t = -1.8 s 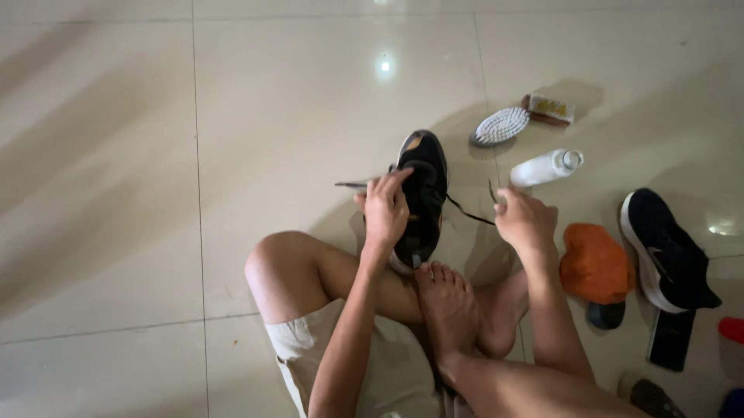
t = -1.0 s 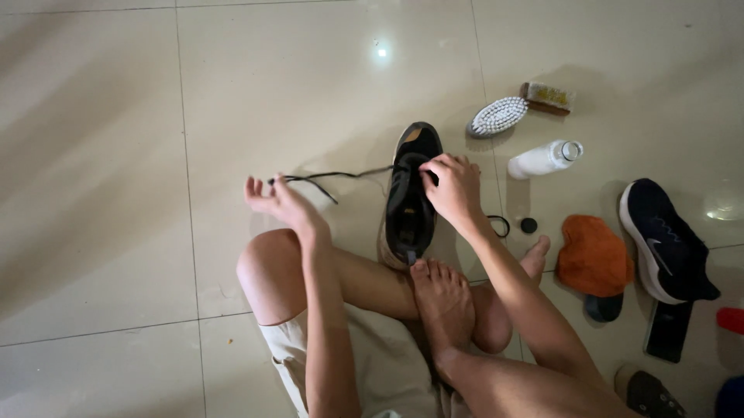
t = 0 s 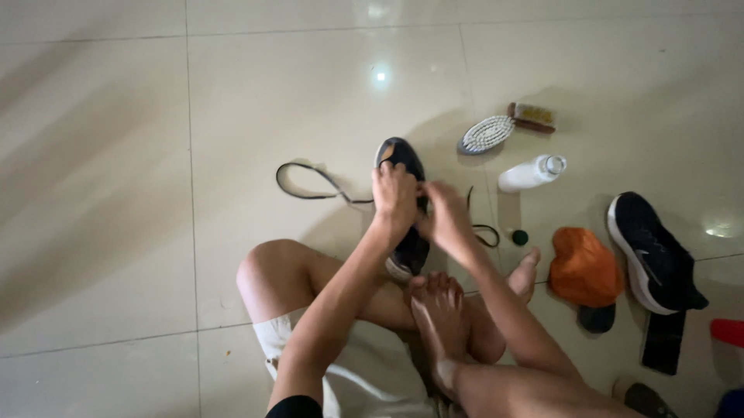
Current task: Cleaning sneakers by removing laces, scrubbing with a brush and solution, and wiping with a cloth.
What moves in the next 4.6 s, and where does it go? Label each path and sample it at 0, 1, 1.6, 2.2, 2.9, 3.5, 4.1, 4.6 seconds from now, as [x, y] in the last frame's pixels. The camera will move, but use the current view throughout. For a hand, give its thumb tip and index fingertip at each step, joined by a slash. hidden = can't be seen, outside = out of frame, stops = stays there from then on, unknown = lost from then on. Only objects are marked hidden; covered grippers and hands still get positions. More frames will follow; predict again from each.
black sneaker with tan toe patch: [403, 209] [420, 232] stops
black shoelace: [349, 199] [344, 202] [346, 203] [348, 205] [347, 204] [345, 200] [374, 217] [351, 204]
left hand: [409, 185]/[406, 185] [419, 199]/[411, 213] [422, 213]/[407, 217] [415, 217]/[408, 215] [420, 216]/[414, 210] [405, 219]/[401, 219] [388, 208]/[369, 204] [422, 216]/[418, 215]
right hand: [417, 211]/[416, 193] [417, 214]/[416, 205] [427, 206]/[423, 201] [425, 207]/[428, 203] [425, 208]/[431, 201] [423, 207]/[423, 199] [429, 204]/[429, 200] [429, 207]/[429, 201]

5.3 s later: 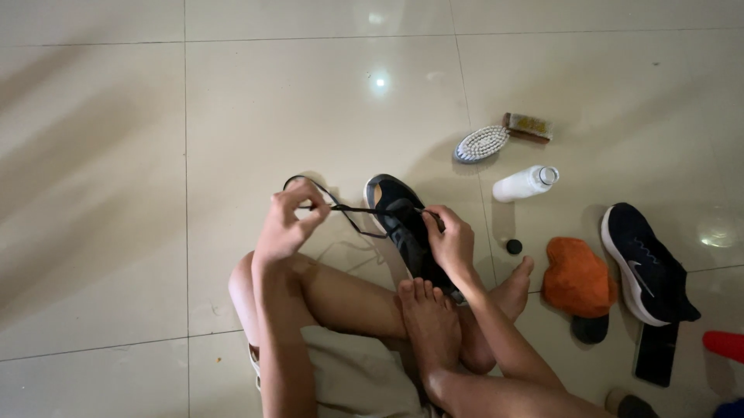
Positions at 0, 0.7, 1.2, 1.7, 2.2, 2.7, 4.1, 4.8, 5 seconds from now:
black shoelace: [345, 209] [362, 208] [340, 201] [341, 201] [348, 207] [329, 191] [311, 190] stops
left hand: [329, 210]/[325, 214] [353, 184]/[351, 175] [417, 221]/[415, 219] [419, 238]/[415, 236] [438, 248]/[427, 245] [295, 179]/[262, 165] [390, 216]/[387, 214] [392, 214]/[386, 211] [396, 214]/[384, 209]
right hand: [427, 212]/[425, 211] [427, 211]/[428, 209] [425, 216]/[425, 211] [427, 216]/[423, 207] [432, 211]/[430, 206] [425, 221]/[400, 200] [396, 213]/[398, 206] [399, 209]/[403, 211] [405, 209]/[408, 213]

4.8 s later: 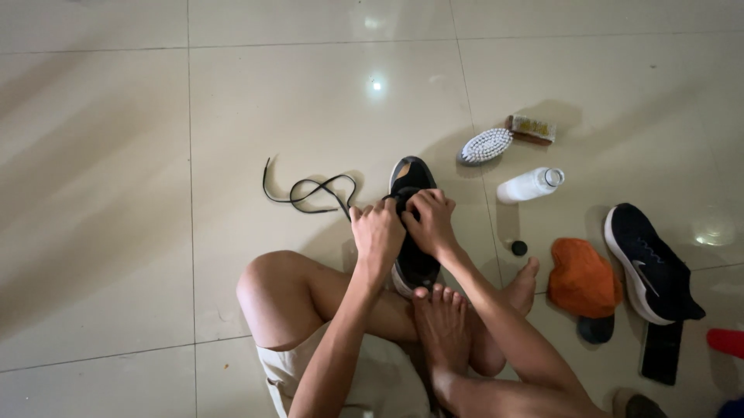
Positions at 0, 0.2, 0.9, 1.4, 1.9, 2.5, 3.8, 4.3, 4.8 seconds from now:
black shoelace: [316, 194] [316, 194] [316, 193] [317, 192] [318, 191] [320, 192] [333, 189] stops
right hand: [405, 211]/[409, 213] [411, 211]/[414, 215] [405, 218]/[401, 209] [409, 225]/[409, 228] [405, 220]/[401, 217] [398, 219]/[402, 210] [417, 220]/[416, 230] [400, 218]/[405, 208] [415, 221]/[412, 225]

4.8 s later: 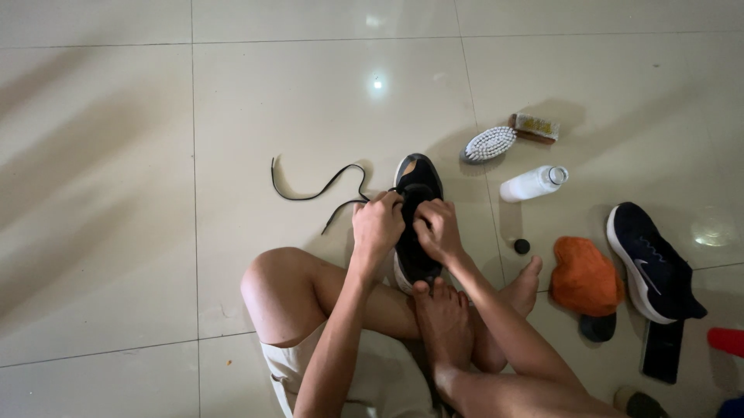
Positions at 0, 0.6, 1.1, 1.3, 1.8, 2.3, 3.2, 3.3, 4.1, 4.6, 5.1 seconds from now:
right hand: [418, 218]/[416, 222] [419, 217]/[418, 219] [418, 213]/[415, 215] [415, 215]/[417, 213] [410, 209]/[409, 204] [409, 215]/[410, 202] [417, 211]/[414, 206] [406, 215]/[408, 200] [435, 212]/[428, 211] [434, 199]/[434, 193] [416, 205]/[418, 197]

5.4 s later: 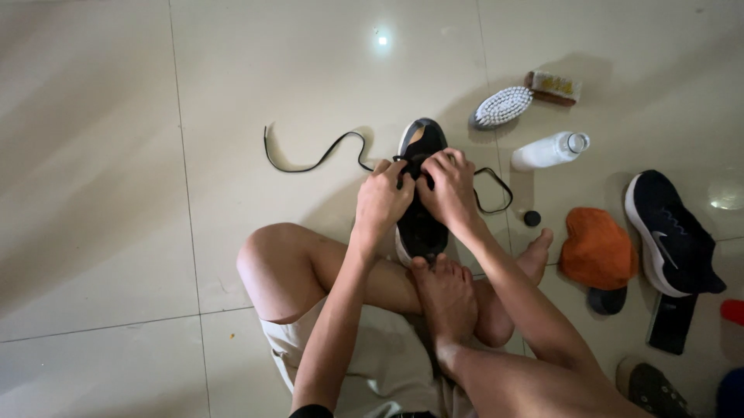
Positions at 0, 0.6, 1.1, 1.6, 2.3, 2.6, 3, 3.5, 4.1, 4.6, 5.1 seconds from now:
black shoelace: [341, 140] [339, 143] [339, 145] [339, 143] [449, 178] [456, 201] [473, 203] [541, 260] [562, 246] [483, 223] [489, 210]
left hand: [409, 176]/[406, 165] [417, 152]/[431, 136] [409, 150]/[424, 139] [409, 149]/[420, 138] [401, 149]/[413, 139] [402, 149]/[413, 139] [398, 149]/[411, 140] [400, 152]/[411, 145] [397, 152]/[408, 147] [415, 166]/[398, 139] [398, 179]/[394, 170]
right hand: [423, 175]/[424, 171] [419, 177]/[421, 172] [423, 173]/[426, 171] [425, 183]/[428, 184] [442, 219]/[446, 223] [461, 237]/[470, 248] [506, 269]/[522, 294] [451, 279]/[466, 281] [415, 268]/[432, 262] [542, 223]/[544, 213] [408, 184]/[404, 174]

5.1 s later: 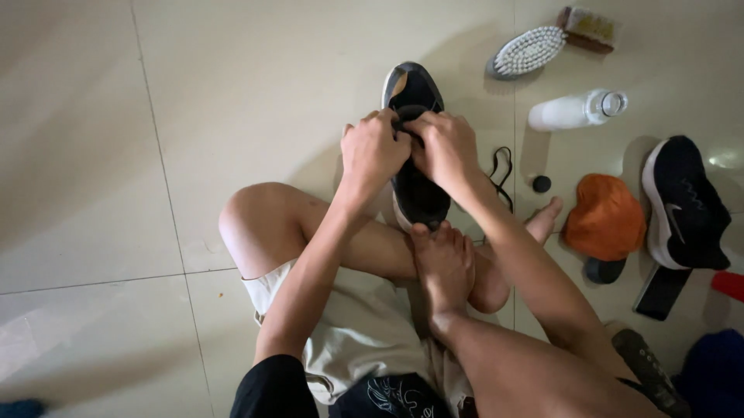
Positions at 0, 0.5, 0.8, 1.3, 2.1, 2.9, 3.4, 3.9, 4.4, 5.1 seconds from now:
black shoelace: [500, 176] [500, 185] [472, 184] [501, 173] [473, 149] [476, 140] [481, 138] [476, 155] [470, 164] outside
left hand: [400, 137]/[395, 125] [397, 135]/[400, 121] [414, 131]/[419, 110] [418, 137]/[412, 137] [416, 140]/[410, 142] [420, 161]/[416, 150] [438, 173]/[427, 171] [421, 105]/[424, 103] [442, 148]/[445, 124] [425, 164]/[426, 141]
right hand: [411, 142]/[407, 130] [410, 156]/[417, 162] [484, 138]/[479, 138] [414, 175]/[428, 154] [448, 149]/[451, 139] [445, 135]/[437, 125] [443, 124]/[442, 112] [473, 163]/[477, 178] [467, 181]/[468, 169] outside

